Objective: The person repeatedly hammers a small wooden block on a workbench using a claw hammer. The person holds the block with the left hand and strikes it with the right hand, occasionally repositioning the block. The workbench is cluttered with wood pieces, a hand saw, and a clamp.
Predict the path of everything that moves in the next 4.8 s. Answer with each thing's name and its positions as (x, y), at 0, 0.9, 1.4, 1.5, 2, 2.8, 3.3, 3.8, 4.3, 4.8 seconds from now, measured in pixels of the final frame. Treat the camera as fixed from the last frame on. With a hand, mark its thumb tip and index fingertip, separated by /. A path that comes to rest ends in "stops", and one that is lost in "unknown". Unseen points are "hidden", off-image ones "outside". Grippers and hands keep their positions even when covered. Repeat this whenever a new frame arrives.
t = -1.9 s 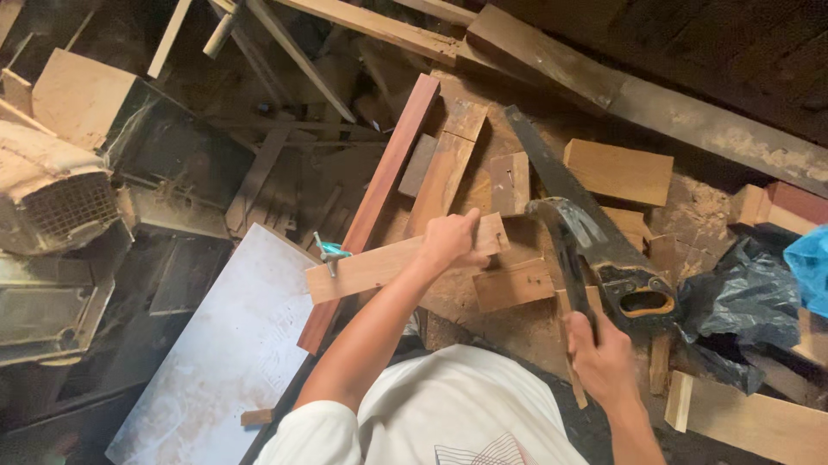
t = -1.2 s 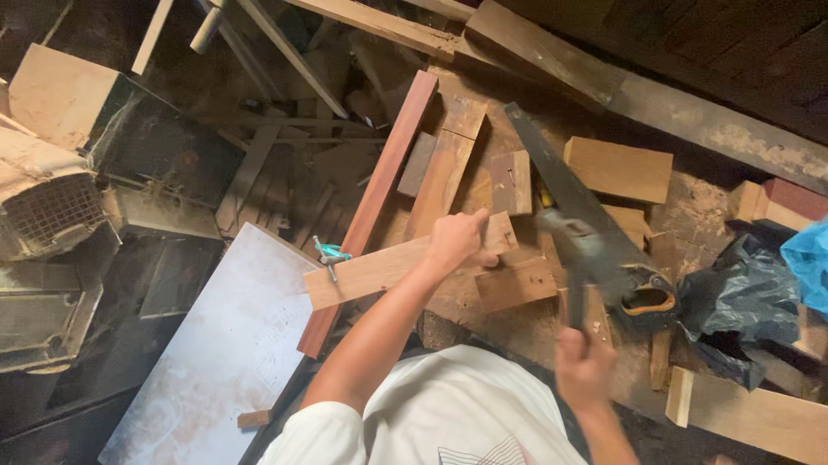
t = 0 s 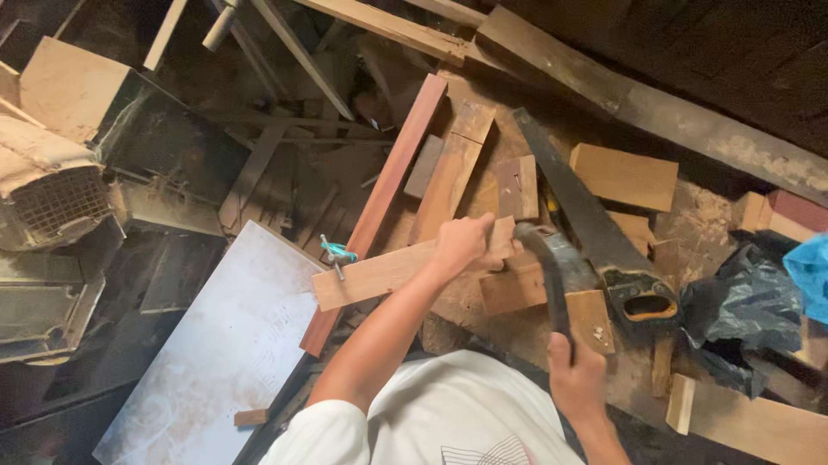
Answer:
claw hammer with black handle: (554, 284) (550, 281) (539, 285) (544, 280) (545, 279) (589, 290) (559, 287) (572, 285) (549, 276) (550, 275)
left hand: (491, 235)/(488, 223) (494, 256)/(483, 232) (502, 265)/(485, 230) (501, 266)/(486, 231) (483, 236)/(485, 229) (499, 265)/(485, 231) stops
right hand: (557, 336)/(557, 347) (548, 318)/(556, 335) (543, 323)/(559, 325) (550, 322)/(557, 334) (550, 319)/(560, 338) (580, 335)/(575, 352) (563, 341)/(567, 357) (576, 342)/(574, 355) (558, 319)/(560, 339) (551, 315)/(556, 324)

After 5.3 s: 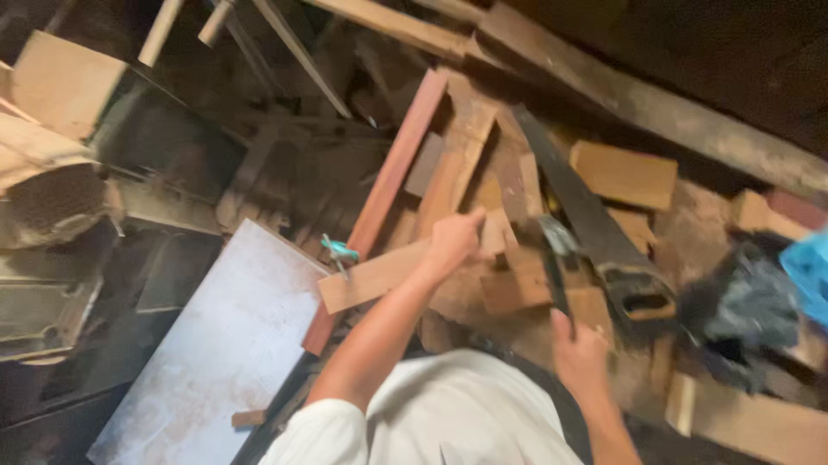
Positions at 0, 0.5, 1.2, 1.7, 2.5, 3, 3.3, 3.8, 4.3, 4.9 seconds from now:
claw hammer with black handle: (554, 271) (538, 284) (576, 281) (574, 279) (594, 292) (587, 307) (561, 311) (592, 327) (583, 312) (588, 312)
light wooden board with end block: (415, 261) (417, 261) (435, 266) (434, 263) (455, 238) (448, 237) (450, 240) (459, 243) (457, 250) (452, 240)
left hand: (495, 258)/(481, 223) (493, 253)/(481, 220) (490, 278)/(491, 234) (467, 280)/(462, 233) (474, 264)/(495, 221) (476, 267)/(478, 218) (479, 268)/(482, 222) (491, 269)/(497, 222) (486, 276)/(497, 232) (490, 274)/(503, 219)
right hand: (558, 308)/(562, 323) (542, 322)/(549, 333) (574, 326)/(561, 351) (571, 326)/(560, 348) (590, 340)/(579, 364) (584, 357)/(588, 366) (557, 354)/(569, 355) (582, 371)/(588, 372) (568, 351)/(568, 360) (577, 350)/(568, 373)

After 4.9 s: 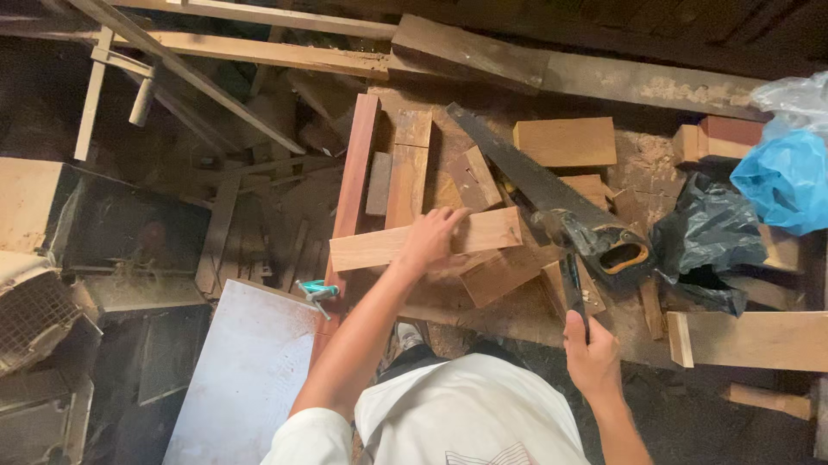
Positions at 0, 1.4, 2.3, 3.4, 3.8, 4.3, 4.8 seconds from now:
claw hammer with black handle: (571, 274) (548, 264) (558, 254) (559, 266) (552, 274) (540, 282) (543, 273)
left hand: (471, 263)/(468, 207) (512, 246)/(496, 213) (511, 244)/(492, 211) (506, 250)/(497, 212) (497, 234)/(501, 211) (506, 250)/(495, 214) (499, 254)/(494, 215)
right hand: (569, 313)/(568, 337) (552, 302)/(558, 314) (561, 298)/(565, 311) (563, 312)/(568, 323) (552, 309)/(557, 318) stops

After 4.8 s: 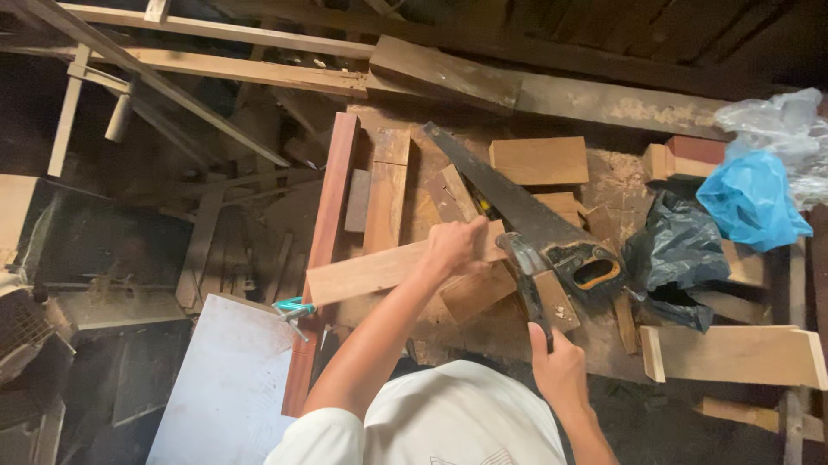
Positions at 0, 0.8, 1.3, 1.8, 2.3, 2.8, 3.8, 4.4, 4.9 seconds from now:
claw hammer with black handle: (529, 289) (584, 282) (565, 288) (567, 304) (553, 302) (560, 296) (543, 298) (528, 290) (530, 293)
right hand: (532, 327)/(540, 337) (572, 325)/(569, 344) (554, 328)/(562, 339) (555, 340)/(557, 344) (544, 330)/(561, 325) (548, 328)/(552, 328) (541, 325)/(548, 323) (531, 327)/(544, 339) (534, 327)/(547, 331)

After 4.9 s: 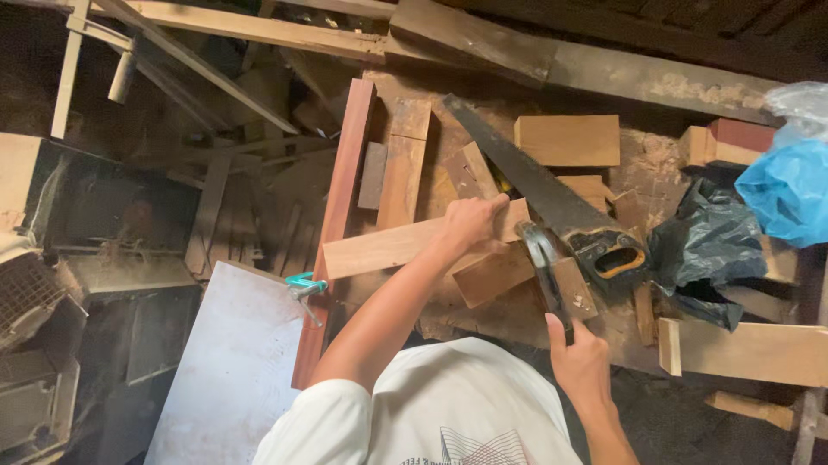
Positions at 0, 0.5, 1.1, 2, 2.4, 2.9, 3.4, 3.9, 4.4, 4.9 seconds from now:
claw hammer with black handle: (547, 280) (546, 271) (563, 275) (542, 277) (585, 288) (553, 274) (584, 277) (586, 271) (581, 271) (532, 281)
light wooden board with end block: (426, 239) (423, 235) (426, 235) (424, 238) (429, 237) (432, 238) (432, 237) (433, 239) (433, 239) (437, 253)
left hand: (506, 250)/(502, 207) (505, 249)/(502, 209) (501, 252)/(504, 209) (501, 249)/(498, 210) (504, 250)/(504, 209) (501, 253)/(487, 194) (476, 217)/(453, 227) (476, 219)/(450, 229) (475, 218)/(452, 228) (474, 227)/(454, 235)
right hand: (550, 315)/(562, 319) (550, 309)/(557, 320) (562, 318)/(562, 337) (543, 309)/(553, 320) (564, 320)/(566, 326) (550, 312)/(546, 330) (580, 321)/(571, 340) (579, 310)/(579, 326) (573, 315)/(573, 330) (537, 308)/(549, 317)

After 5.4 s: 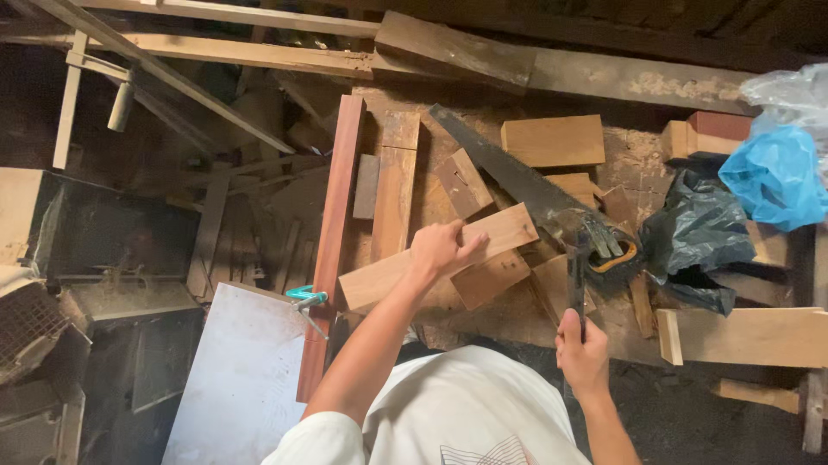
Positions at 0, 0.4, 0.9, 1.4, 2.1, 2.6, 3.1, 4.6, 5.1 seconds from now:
claw hammer with black handle: (574, 274) (583, 275) (587, 274) (571, 260) (549, 233) (540, 232) (577, 209) (532, 245) (559, 299)
light wooden board with end block: (439, 256) (432, 226) (425, 224) (438, 224) (437, 224) (439, 194) (485, 189) (451, 179) (457, 187)
left hand: (485, 237)/(458, 244) (508, 236)/(477, 198) (504, 258)/(506, 206) (481, 271)/(489, 214) (501, 261)/(505, 209) (502, 272)/(478, 234) (500, 285)/(501, 236) (475, 273)/(460, 236) (494, 270)/(486, 246)
right hand: (568, 312)/(561, 338) (574, 314)/(564, 337) (580, 313)/(568, 335) (566, 301)/(557, 322) (521, 278)/(528, 273) (504, 260)/(512, 267) (547, 242)/(542, 243) (532, 290)/(539, 289) (558, 337)/(575, 325)

